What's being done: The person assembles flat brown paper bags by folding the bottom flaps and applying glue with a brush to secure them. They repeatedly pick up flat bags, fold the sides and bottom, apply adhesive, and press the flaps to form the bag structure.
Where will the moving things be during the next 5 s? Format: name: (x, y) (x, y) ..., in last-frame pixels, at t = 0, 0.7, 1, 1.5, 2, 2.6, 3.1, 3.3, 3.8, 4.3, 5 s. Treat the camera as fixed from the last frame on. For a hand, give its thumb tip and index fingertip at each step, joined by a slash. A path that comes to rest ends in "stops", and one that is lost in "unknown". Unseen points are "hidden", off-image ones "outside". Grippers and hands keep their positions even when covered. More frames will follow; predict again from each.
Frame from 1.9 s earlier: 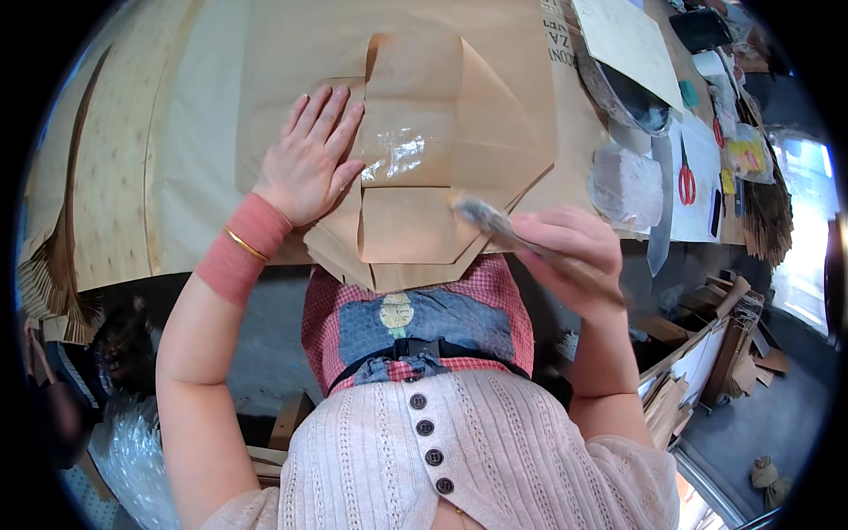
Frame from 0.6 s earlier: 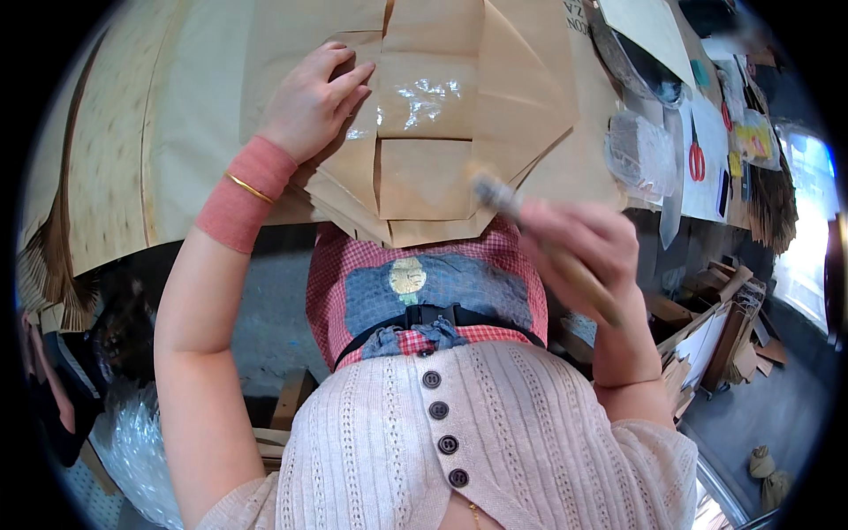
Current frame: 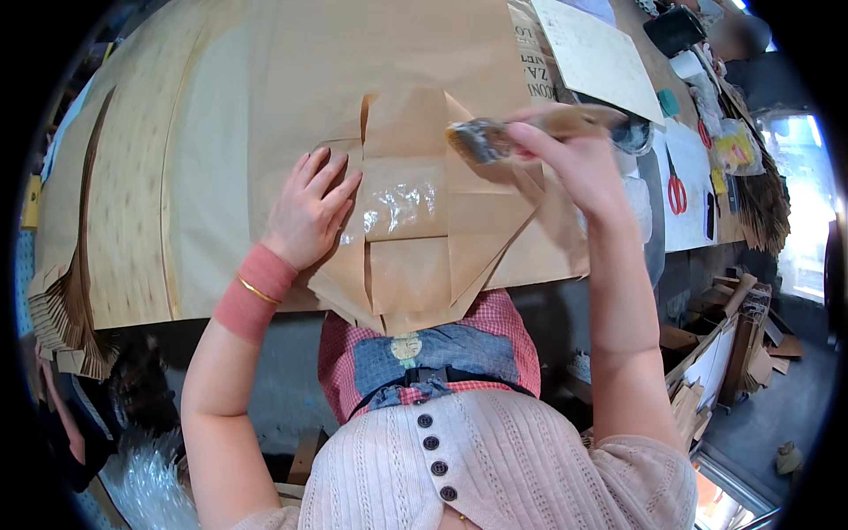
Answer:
wooden-handled glue brush: (523, 132) (378, 117) (440, 81) (624, 182) stops
brown paper bag: (395, 126) (369, 116) (379, 100) (417, 105) (403, 116) (410, 151) (412, 131) (405, 128) (410, 106) (399, 97) (328, 96)
left hand: (348, 197)/(357, 172) (356, 203)/(344, 181) (353, 202)/(344, 179) (326, 193)/(322, 174) (313, 185)/(315, 178) (327, 264)/(353, 234) (332, 238)/(319, 237) (344, 204)/(326, 212) (368, 215)/(344, 177) (369, 233)/(355, 176) (392, 254)/(382, 201)
right hand: (515, 130)/(513, 130) (368, 117)/(373, 120) (424, 90)/(422, 75) (613, 205)/(609, 181) (501, 190)/(488, 175) (512, 269)/(498, 244) (481, 237)/(490, 234) (462, 210)/(477, 213) (442, 210)/(463, 186) (475, 219)/(498, 173) (462, 225)/(460, 189)

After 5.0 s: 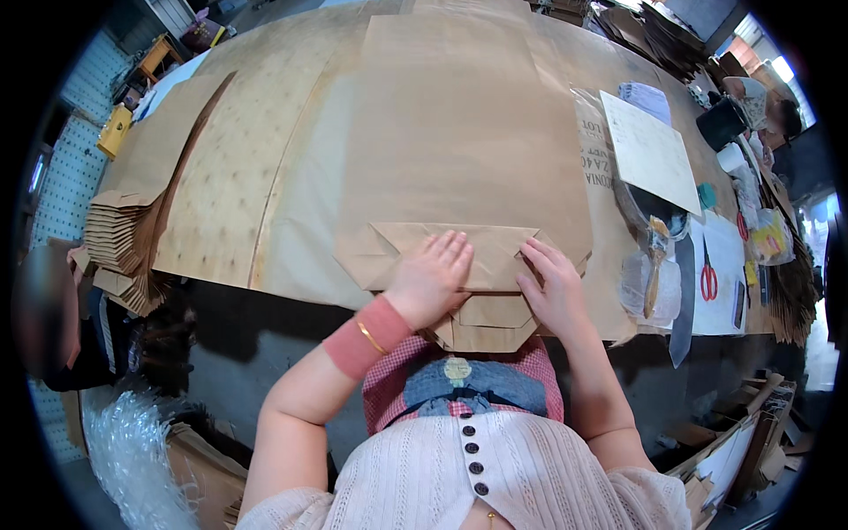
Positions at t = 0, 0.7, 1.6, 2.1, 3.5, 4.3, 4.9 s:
brown paper bag: (457, 152) (331, 149) (289, 143) stops
brown paper bag: (488, 309) (488, 309) (488, 187) (481, 199) (468, 196) (462, 211) (455, 213)
left hand: (463, 290)/(466, 245) (258, 250)/(266, 230) (405, 217)/(404, 212) (435, 281)/(420, 217) (437, 204)/(451, 193) (430, 251)/(434, 223) (426, 261)/(432, 222)
right hand: (523, 277)/(527, 248) (544, 261)/(548, 237) (549, 243)/(547, 226) (487, 294)/(511, 237) (485, 229)/(479, 208) (481, 279)/(486, 282) (454, 284)/(460, 282)

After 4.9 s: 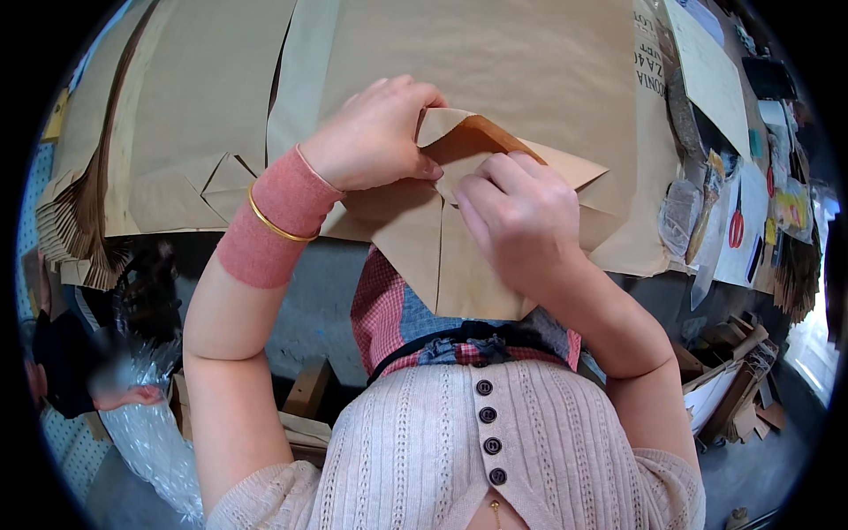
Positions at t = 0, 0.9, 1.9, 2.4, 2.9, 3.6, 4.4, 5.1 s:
wooden-handled glue brush: (706, 205) (706, 205) (706, 205) (707, 210) (688, 215) (741, 178) (536, 117) (699, 232)
brown paper bag: (477, 99) (513, 100) (514, 70) (535, 49) (518, 40) (514, 40) (524, 82) (514, 91)
left hand: (427, 164)/(435, 108) (505, 116)/(517, 114) (424, 167)/(443, 130) (420, 207)/(454, 127) (402, 202)/(434, 123) (407, 208)/(409, 141) (457, 222)/(480, 71) (415, 215)/(422, 159)
right hand: (471, 203)/(480, 201) (547, 228)/(563, 186) (577, 174)/(584, 172) (705, 242)/(706, 218) (685, 206)/(694, 196) (731, 180)/(730, 170) (507, 107)/(500, 109) (713, 223)/(704, 215)

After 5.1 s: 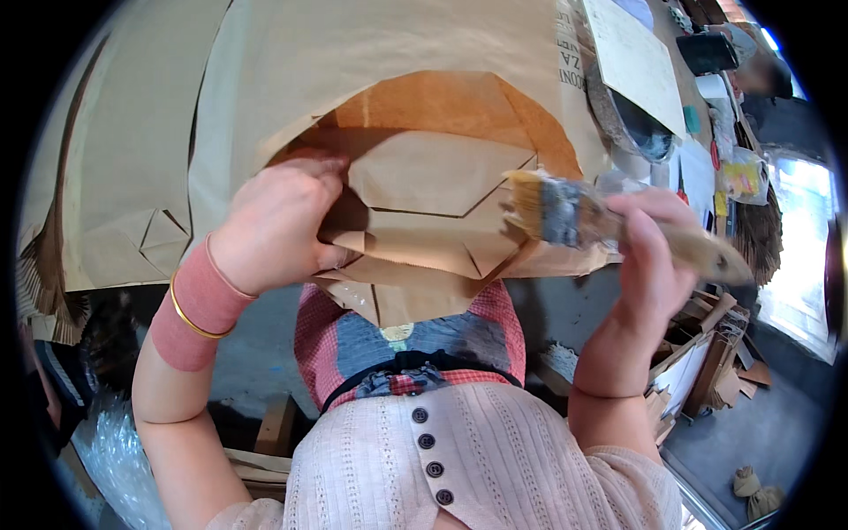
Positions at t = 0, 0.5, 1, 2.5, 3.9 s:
wooden-handled glue brush: (612, 225) (513, 191) (425, 186) (460, 101) (426, 331)
brown paper bag: (411, 113) (402, 109) (400, 117) (403, 119) (398, 134)
left hand: (326, 251)/(328, 195) (336, 230)/(330, 198) (345, 154)/(326, 145) (356, 186)/(362, 126) (357, 153)/(369, 128)
right hand: (630, 212)/(618, 205) (508, 191)/(498, 175) (407, 173)/(404, 181) (508, 100)/(476, 86) (440, 339)/(419, 320)

